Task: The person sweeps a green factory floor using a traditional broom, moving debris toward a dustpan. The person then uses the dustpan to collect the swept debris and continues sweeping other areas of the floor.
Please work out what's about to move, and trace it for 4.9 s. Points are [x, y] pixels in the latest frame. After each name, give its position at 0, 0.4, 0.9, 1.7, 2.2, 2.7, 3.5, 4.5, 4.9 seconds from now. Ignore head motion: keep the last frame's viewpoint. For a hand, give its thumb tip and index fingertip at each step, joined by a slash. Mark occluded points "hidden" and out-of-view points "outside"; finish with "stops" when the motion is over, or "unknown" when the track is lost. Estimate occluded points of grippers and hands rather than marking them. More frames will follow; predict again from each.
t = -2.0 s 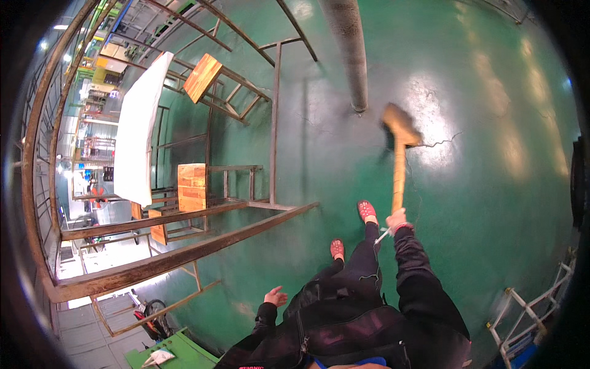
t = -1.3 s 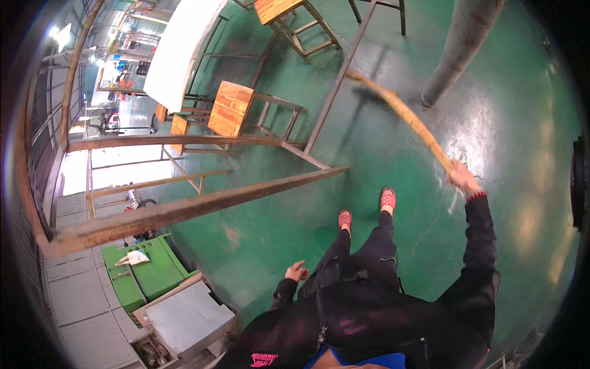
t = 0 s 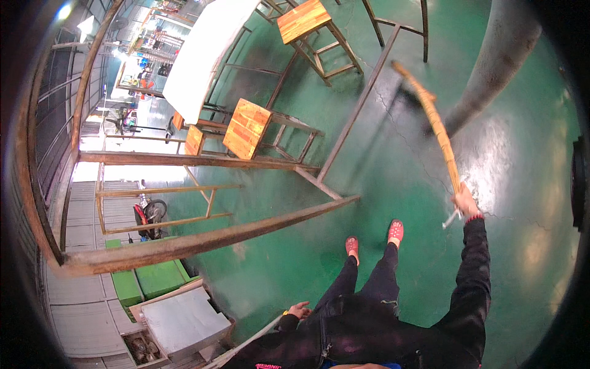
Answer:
straw broom: [439, 129] [422, 107] [358, 166] [360, 244] [263, 284] [276, 230] [248, 207] [234, 196] [220, 204]
wooden-top stool with metal legs: [260, 133] [260, 133] [260, 133] [260, 133] [260, 133] [260, 133] [260, 133] [260, 133] [280, 132]
left hand: [306, 310]/[308, 303] [306, 323]/[305, 318] [307, 310]/[309, 304] [307, 318]/[307, 312] [317, 320]/[317, 315] [318, 310]/[317, 304] [276, 278]/[279, 275] [242, 207]/[242, 209] [226, 223]/[227, 223]
right hand: [453, 196]/[456, 190] [409, 150]/[415, 150] [393, 221]/[395, 216] [373, 279]/[374, 282] [286, 297]/[286, 298] [300, 261]/[303, 262] [266, 227]/[268, 230] [219, 181]/[220, 176] [268, 100]/[277, 98]

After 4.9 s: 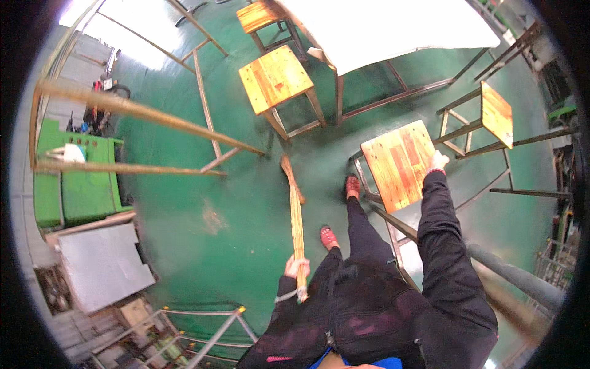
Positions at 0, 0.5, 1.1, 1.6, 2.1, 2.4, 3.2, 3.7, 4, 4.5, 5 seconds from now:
straw broom: [296, 220] [319, 191] [323, 178] [391, 136] [430, 111] [404, 129] [295, 245] [365, 214] [314, 238] [336, 219] [380, 144]
wooden-top stool with metal legs: [396, 168] [392, 173] [419, 171] [451, 200] [461, 176] [456, 182] stops
left hand: [307, 260]/[303, 257] [311, 234]/[306, 231] [294, 222]/[293, 216] [354, 163]/[355, 162] [424, 137]/[417, 136] [397, 161]/[393, 160] [286, 307]/[284, 292] [354, 248]/[354, 241] [308, 287]/[307, 277] [330, 279]/[328, 259] [389, 171]/[386, 171]
right hand: [435, 148]/[438, 151] [421, 143]/[424, 151] [454, 157]/[455, 169] [486, 205]/[481, 214] [461, 183]/[472, 185] [463, 187]/[472, 189] [359, 242]/[366, 232] [399, 286]/[398, 282] [401, 275]/[399, 272] [400, 270]/[398, 268] [414, 293]/[412, 290]

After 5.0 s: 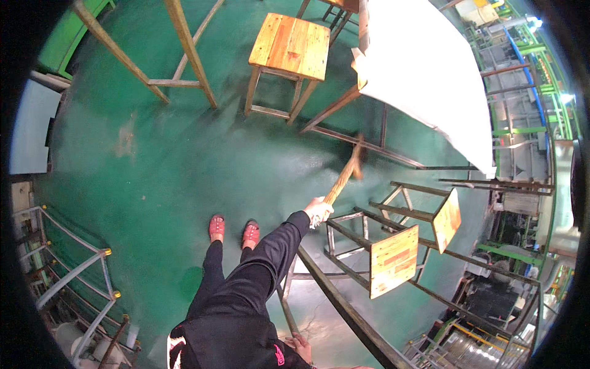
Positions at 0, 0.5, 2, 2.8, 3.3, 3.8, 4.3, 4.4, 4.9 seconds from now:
straw broom: [342, 179] [277, 194] [109, 205] [110, 189] [131, 248] [94, 207] [121, 267] [120, 275] [100, 196]
left hand: [334, 210]/[330, 207] [275, 232]/[272, 228] [131, 254]/[126, 241] [131, 222]/[129, 214] [138, 275]/[139, 271] [110, 254]/[103, 238] [169, 315]/[158, 310] [153, 299]/[150, 296] [119, 202]/[120, 204]
right hand: [296, 336]/[295, 331] [306, 325]/[304, 319] [282, 260]/[282, 254] [297, 276]/[294, 269] [233, 216]/[231, 209] [242, 169]/[240, 173] [207, 128]/[212, 133] [211, 126]/[217, 132] [198, 111]/[204, 115]

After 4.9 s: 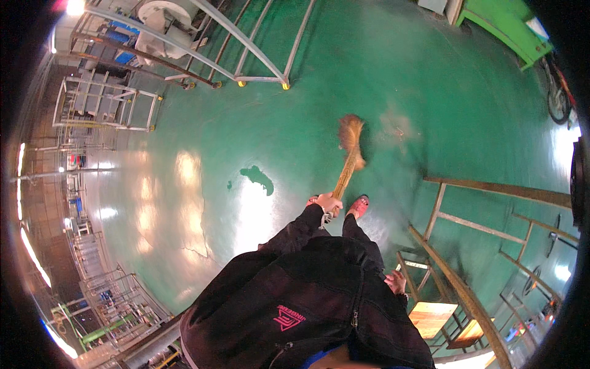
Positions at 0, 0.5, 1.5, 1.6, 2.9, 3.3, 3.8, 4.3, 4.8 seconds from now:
straw broom: [347, 169] [270, 150] [332, 77] [331, 71] [379, 93] [389, 23] [441, 41] [432, 95] [387, 59]
left hand: [339, 206]/[338, 202] [264, 195]/[264, 186] [307, 109]/[311, 103] [304, 105]/[308, 98] [316, 104]/[331, 89] [361, 35]/[364, 33] [423, 43]/[423, 42] [405, 67]/[408, 69] [352, 11]/[368, 21]
right hand: [396, 272]/[393, 270] [412, 233]/[409, 231] [379, 225]/[378, 222] [383, 223]/[382, 220] [395, 220]/[392, 219] [394, 186]/[392, 186] [293, 148]/[293, 153] [282, 128]/[283, 132] [275, 142]/[277, 145]

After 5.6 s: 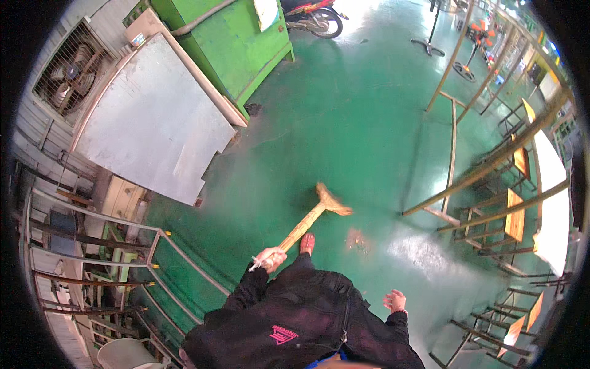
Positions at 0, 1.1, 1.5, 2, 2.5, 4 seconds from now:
straw broom: [305, 224] [285, 121] [274, 79] [281, 64] [298, 36] [323, 25]
left hand: [281, 249]/[282, 251] [277, 139]/[277, 140] [277, 101]/[270, 100] [271, 72]/[270, 74] [291, 47]/[291, 46] [317, 30]/[315, 31]
right hand: [393, 294]/[393, 290] [372, 171]/[370, 171] [381, 116]/[379, 117] [343, 118]/[343, 123] [345, 101]/[346, 106] [312, 83]/[314, 86]

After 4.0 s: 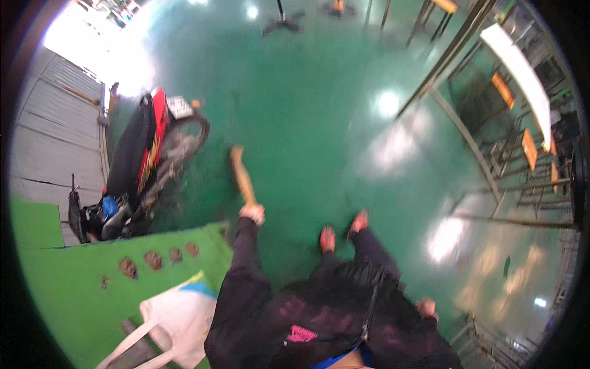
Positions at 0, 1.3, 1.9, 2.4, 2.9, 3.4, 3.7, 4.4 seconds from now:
straw broom: [243, 181] [274, 65] [323, 29] outside outside outside outside outside
left hand: [253, 204]/[254, 211] [301, 82]/[299, 84] [325, 37]/[322, 37] outside outside outside outside outside
right hand: [418, 304]/[418, 301] [400, 156]/[400, 156] [395, 88]/[396, 89] [375, 13]/[374, 15] [385, 46]/[387, 48] outside outside outside

